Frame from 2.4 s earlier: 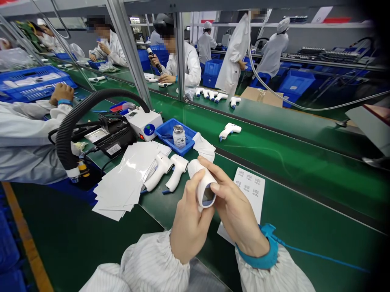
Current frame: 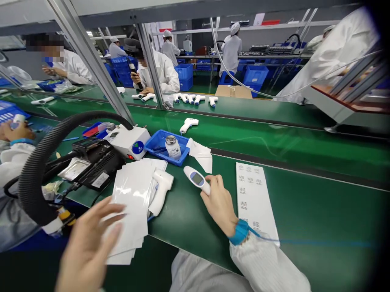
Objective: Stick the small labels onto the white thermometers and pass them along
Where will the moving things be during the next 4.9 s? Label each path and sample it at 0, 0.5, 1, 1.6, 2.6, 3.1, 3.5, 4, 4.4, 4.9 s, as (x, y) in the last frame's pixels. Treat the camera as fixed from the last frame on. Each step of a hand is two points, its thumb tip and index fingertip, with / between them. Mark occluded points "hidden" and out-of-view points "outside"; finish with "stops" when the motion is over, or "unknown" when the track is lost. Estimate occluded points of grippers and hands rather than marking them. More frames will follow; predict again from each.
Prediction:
white infrared thermometer: (198, 180) (214, 195) (217, 193) (231, 192) hidden hidden hidden (250, 206) stops
right hand: (206, 190)/(205, 181) (222, 222)/(216, 195) (228, 205)/(225, 172) (231, 196)/(223, 167) unknown

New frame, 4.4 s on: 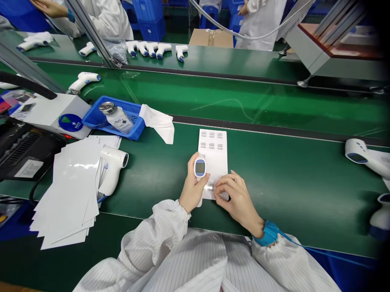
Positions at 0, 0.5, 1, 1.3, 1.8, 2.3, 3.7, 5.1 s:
white infrared thermometer: (200, 173) (200, 174) (204, 173) (202, 172) (201, 171) (208, 177) (207, 180) (206, 180)
left hand: (211, 173)/(199, 154) (208, 172)/(197, 154) (213, 176)/(202, 154) (211, 174)/(200, 154) (211, 172)/(199, 152) (217, 182)/(207, 157) (210, 175)/(203, 157) (209, 174)/(202, 157)
right hand: (216, 191)/(215, 194) (213, 182)/(210, 183) (213, 181)/(212, 182) (213, 181)/(211, 183) (214, 201)/(213, 206) (214, 169)/(213, 171) (215, 166)/(214, 169) (213, 166)/(212, 169)

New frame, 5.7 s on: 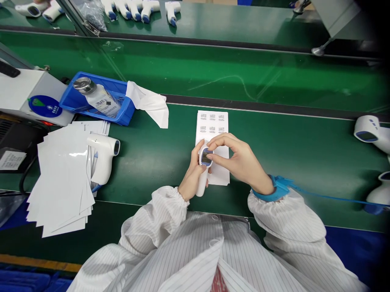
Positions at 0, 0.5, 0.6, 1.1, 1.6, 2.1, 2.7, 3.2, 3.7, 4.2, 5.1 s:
left hand: (207, 161)/(201, 141) (206, 163)/(202, 141) (206, 163)/(202, 141) (207, 163)/(202, 142) (208, 162)/(202, 141) (214, 173)/(200, 139) (215, 175)/(201, 139) (213, 176)/(201, 140) (211, 162)/(201, 139) stops
right hand: (210, 154)/(210, 153) (211, 151)/(211, 153) (212, 151)/(212, 153) (212, 148)/(212, 150) (214, 153)/(216, 155) (211, 158)/(217, 151) (209, 157)/(215, 151) (209, 156)/(214, 150) (210, 156)/(213, 149) (210, 150)/(213, 146) (209, 145)/(211, 148)

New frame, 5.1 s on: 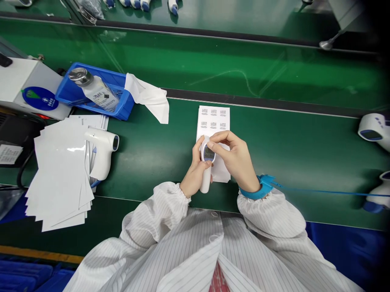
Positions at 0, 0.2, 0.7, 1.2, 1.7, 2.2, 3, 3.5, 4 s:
white infrared thermometer: (207, 161) (208, 160) (205, 162) (204, 156) (204, 166) (205, 166) (204, 158) (240, 36) (240, 36)
white infrared thermometer: (378, 194) (378, 194) (378, 194) (378, 194) (378, 194) (378, 194) (378, 194) (378, 194) outside
left hand: (210, 159)/(202, 137) (210, 159)/(201, 137) (207, 147)/(208, 135) (209, 153)/(208, 137) (206, 149)/(204, 135) (220, 173)/(205, 133) (216, 158)/(197, 127) (208, 130)/(198, 119) unknown
right hand: (210, 142)/(213, 145) (215, 141)/(212, 144) (218, 143)/(212, 145) (216, 158)/(220, 158) (221, 153)/(225, 146) (214, 152)/(213, 145) (219, 145)/(219, 145) (236, 84)/(247, 71) (384, 181)/(387, 189)

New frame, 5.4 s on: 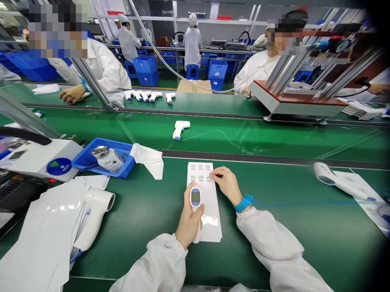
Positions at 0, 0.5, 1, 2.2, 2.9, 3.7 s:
white infrared thermometer: (196, 207) (195, 203) (195, 199) (196, 206) stops

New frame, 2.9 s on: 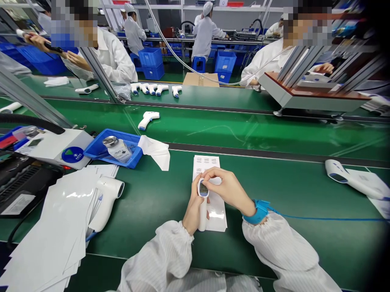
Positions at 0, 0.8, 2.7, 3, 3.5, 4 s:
white infrared thermometer: (203, 199) (203, 198) (203, 113) stops
white infrared thermometer: hidden hidden (249, 118) (204, 180) (199, 194) hidden
left hand: (203, 193)/(199, 175) (203, 189)/(199, 175) (178, 176)/(178, 167) (207, 182)/(195, 163) (207, 188)/(194, 173) unknown
right hand: (207, 182)/(206, 184) (203, 187)/(202, 179) (250, 125)/(250, 119) (219, 173)/(209, 158) (210, 169)/(207, 169) (210, 174)/(211, 175)

